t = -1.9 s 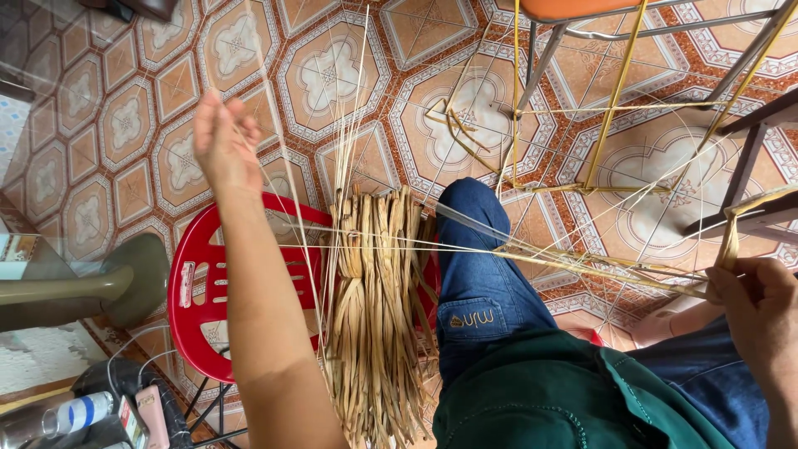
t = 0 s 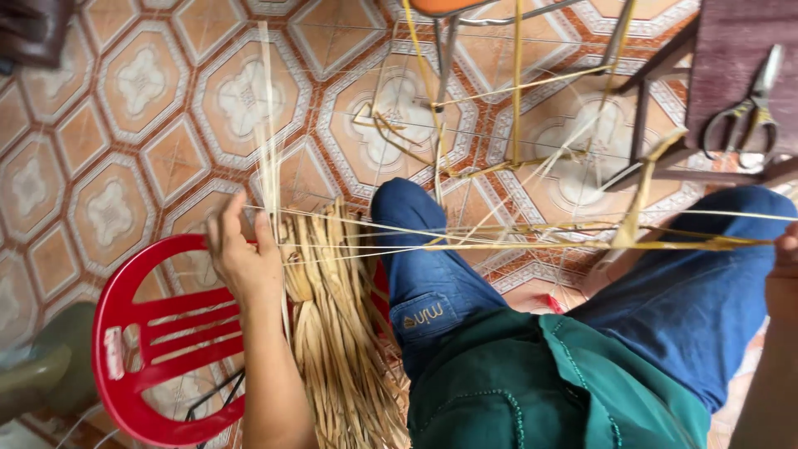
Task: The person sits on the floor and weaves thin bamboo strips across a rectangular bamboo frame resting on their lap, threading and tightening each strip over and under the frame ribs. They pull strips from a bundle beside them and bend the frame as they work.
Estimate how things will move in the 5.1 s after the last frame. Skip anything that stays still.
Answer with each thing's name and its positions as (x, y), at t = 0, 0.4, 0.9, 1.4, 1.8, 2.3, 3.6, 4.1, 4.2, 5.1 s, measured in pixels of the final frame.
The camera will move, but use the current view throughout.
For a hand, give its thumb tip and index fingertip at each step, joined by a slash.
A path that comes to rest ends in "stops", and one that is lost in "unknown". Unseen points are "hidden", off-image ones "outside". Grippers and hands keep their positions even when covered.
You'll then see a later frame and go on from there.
yellow rectangular weaving frame: hidden (555, 163) (570, 158) (554, 161) (556, 158) (564, 155) (553, 158) (549, 161) (547, 161) (560, 160)
flat tan fiber strip: hidden (648, 164) (637, 208) (613, 181) (721, 283) (719, 174) (660, 204) (630, 258) (623, 260) (646, 319)
thin pale bamboo strip: (499, 239) (515, 240) (498, 242) (488, 244) (485, 243) (489, 240) (478, 245) (479, 249) stops
left hand: (267, 218)/(248, 200) (615, 233)/(632, 207) (612, 205)/(634, 191) (628, 215)/(637, 202) (615, 225)/(610, 221) (615, 248)/(621, 237) (632, 239)/(617, 240) (631, 238)/(613, 241) (632, 239)/(612, 243) (695, 245)/(678, 242)

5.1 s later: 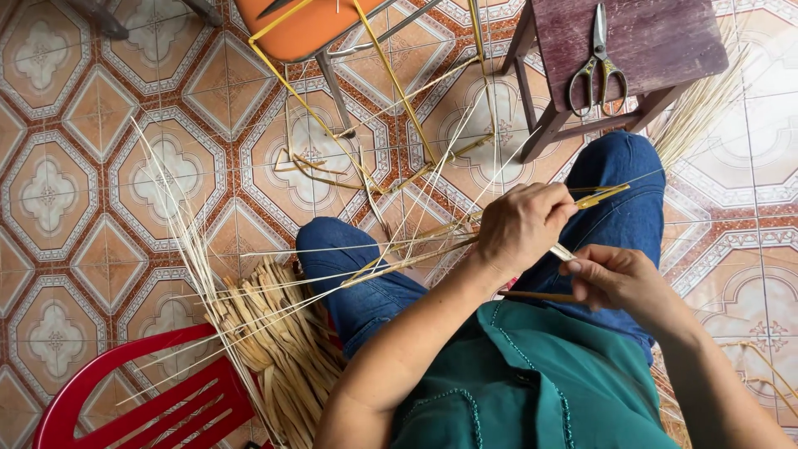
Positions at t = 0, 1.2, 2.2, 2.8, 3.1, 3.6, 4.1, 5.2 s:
yellow rectangular weaving frame: (436, 162) (447, 154) (457, 161) (448, 169) (446, 172) (439, 179) (425, 180) (418, 169)
flat tan fiber strip: (571, 277) (573, 161) (549, 195) (546, 143) (552, 146) (564, 156) (543, 151) (588, 158)
thin pale bamboo strip: (399, 266) (476, 92) (490, 142) (498, 143) (496, 148) (523, 182) (489, 195) (508, 142)
left hand: (574, 203)/(561, 204) (526, 196)/(513, 198) (535, 219)/(518, 216) (529, 203)/(504, 175) (519, 206)/(509, 184) (517, 232)/(507, 208) (433, 250)/(438, 237) (245, 370)/(243, 370)
right hand: (575, 259)/(564, 274) (551, 218)/(551, 208) (555, 229)/(553, 217) (537, 223)/(545, 218) (540, 217)/(546, 216) (550, 219)/(556, 218) (539, 216)/(547, 213) (577, 194)/(582, 190)

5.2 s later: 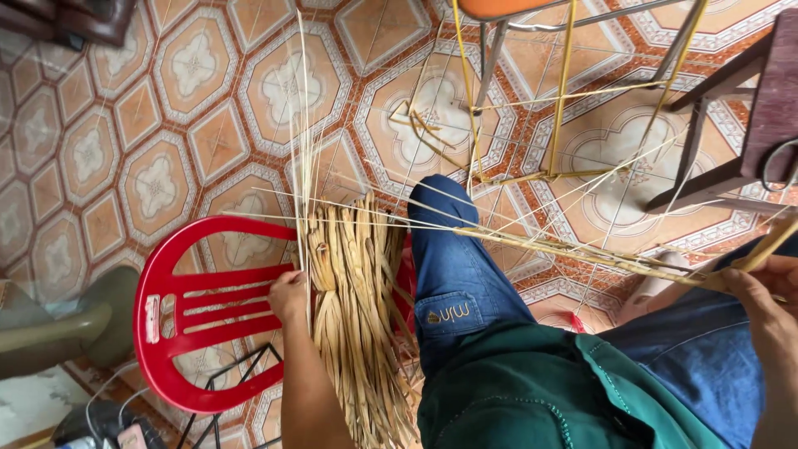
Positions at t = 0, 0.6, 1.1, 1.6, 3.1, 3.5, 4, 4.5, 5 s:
yellow rectangular weaving frame: (561, 172) (608, 173) (643, 174) (635, 169) (619, 170) (630, 175) stops
flat tan fiber strip: (771, 243) outside outside outside outside outside (740, 272) (711, 332) (722, 343)
thin pale bamboo strip: (680, 187) (710, 216) (738, 218) (748, 215) hidden (709, 214) (707, 213) (686, 221) (697, 219)
thin pale bamboo strip: (303, 150) (147, 215) (562, 254) (559, 246) (538, 243) (531, 240) stops
left hand: (301, 275)/(299, 274) (176, 242)/(168, 236) (711, 276)/(725, 271) (705, 285)/(719, 270) (687, 284)/(707, 278) (694, 285)/(712, 274) (714, 291)/(721, 274) (713, 295)/(704, 286) (715, 287)/(706, 279)
right hand: (733, 274)/(740, 272) (738, 285)/(748, 276) (741, 321)/(763, 318) (759, 257)/(756, 261) (760, 345)/(779, 333) outside (736, 255)/(737, 246) (714, 326)/(712, 319) (718, 329)/(716, 322)

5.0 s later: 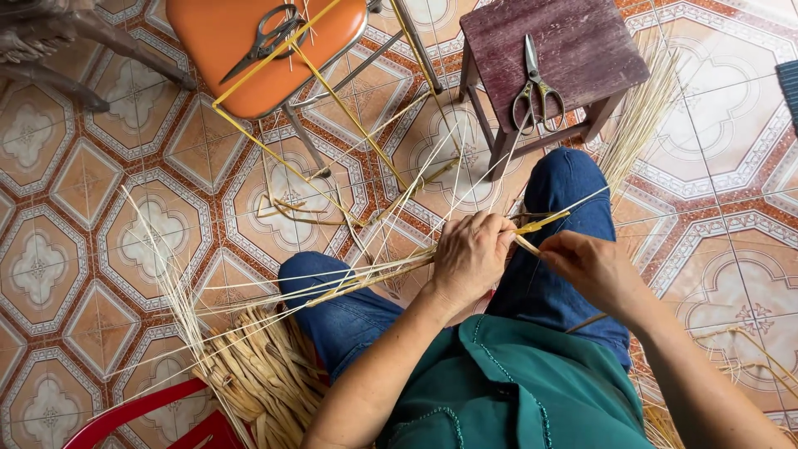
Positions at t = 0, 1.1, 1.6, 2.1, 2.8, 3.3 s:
flat tan fiber strip: (555, 264) (574, 268) (591, 195) (527, 188) (572, 250) (506, 134)
thin pale bamboo strip: (374, 279) (551, 147) (463, 147) (487, 160) (455, 130) (423, 118)
left hand: (514, 233)/(506, 229) (524, 205)/(521, 209) (518, 219)/(504, 214) (520, 222)/(502, 218) (525, 227)/(510, 219) (520, 220)/(503, 217)
right hand: (544, 257)/(545, 250) (593, 287)/(585, 298) (601, 166)/(553, 171) (537, 244)/(534, 216) (571, 242)/(561, 255) (528, 204)/(525, 200)

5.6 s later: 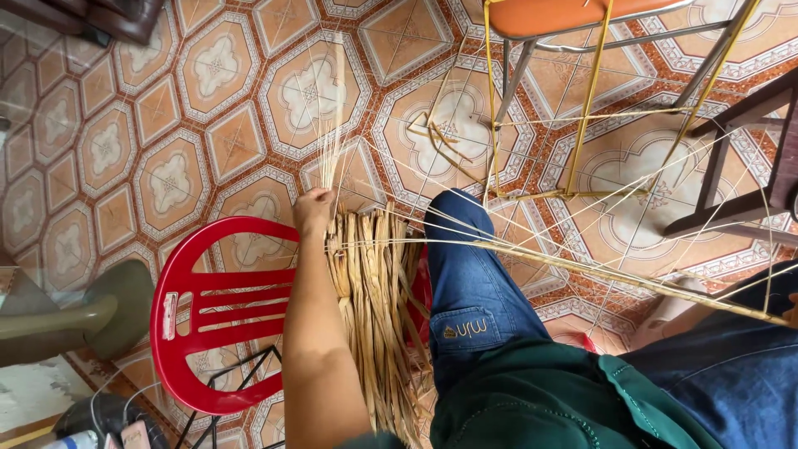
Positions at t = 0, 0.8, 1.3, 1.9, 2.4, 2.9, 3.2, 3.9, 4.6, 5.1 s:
yellow rectangular weaving frame: hidden hidden hidden (592, 206) (649, 213) (642, 213) (646, 212) (641, 211) (663, 213) (683, 216)
flat tan fiber strip: hidden hidden hidden outside outside outside outside outside (742, 361) outside
thin pale bamboo strip: (337, 137) (227, 139) (234, 162) (304, 151) (605, 283) (688, 270) (618, 292) (633, 288) (745, 329) (760, 319)
left hand: (328, 195)/(328, 196) (202, 97)/(201, 87) (217, 93)/(217, 72) (292, 55)/(310, 44) outside (676, 264)/(680, 260) (749, 318)/(768, 319) (749, 340)/(775, 317) (759, 345)/(771, 328) (761, 342)/outside

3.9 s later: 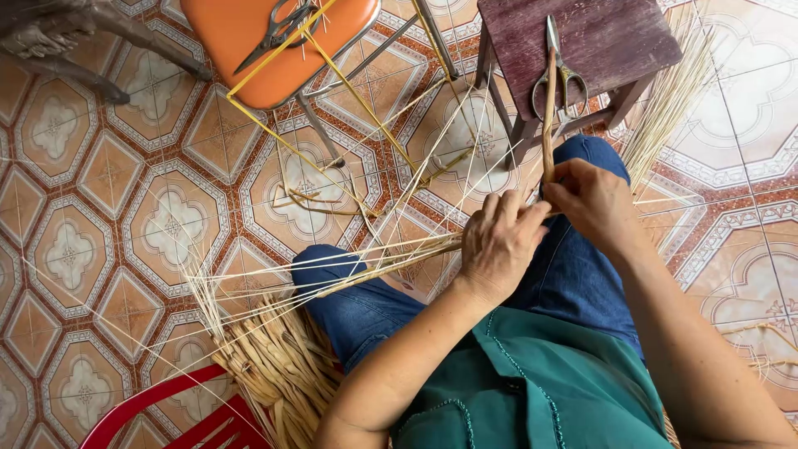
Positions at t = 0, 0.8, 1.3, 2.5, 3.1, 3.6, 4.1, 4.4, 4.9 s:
yellow rectangular weaving frame: (421, 180) (427, 176) (434, 173) (432, 170) (438, 171) (448, 166) (443, 170) (449, 172) (455, 170)
flat tan fiber strip: (549, 125) (575, 238) (620, 211) (550, 153) (573, 240) (623, 220) (575, 226) (632, 224) (599, 207)
thin pale bamboo strip: (449, 247) (538, 224) (535, 213) (576, 204) (563, 125) (533, 121) (524, 106) (498, 98) (561, 90)
left hand: (545, 231)/(545, 204) (553, 230)/(553, 211) (549, 229)/(567, 203) (562, 201)/(541, 187) (602, 198)/(588, 186) (578, 193)/(563, 193) (573, 194)/(560, 209) (577, 197)/(571, 198) (579, 206)/(583, 199)
right hand: (550, 187)/(554, 178) (591, 237)/(584, 245) (624, 185)/(582, 185) (603, 214)/(581, 218) (578, 237)/(567, 243) (618, 192)/(583, 189) (581, 239)/(577, 222) (627, 197)/(599, 211) (599, 183)/(575, 195)

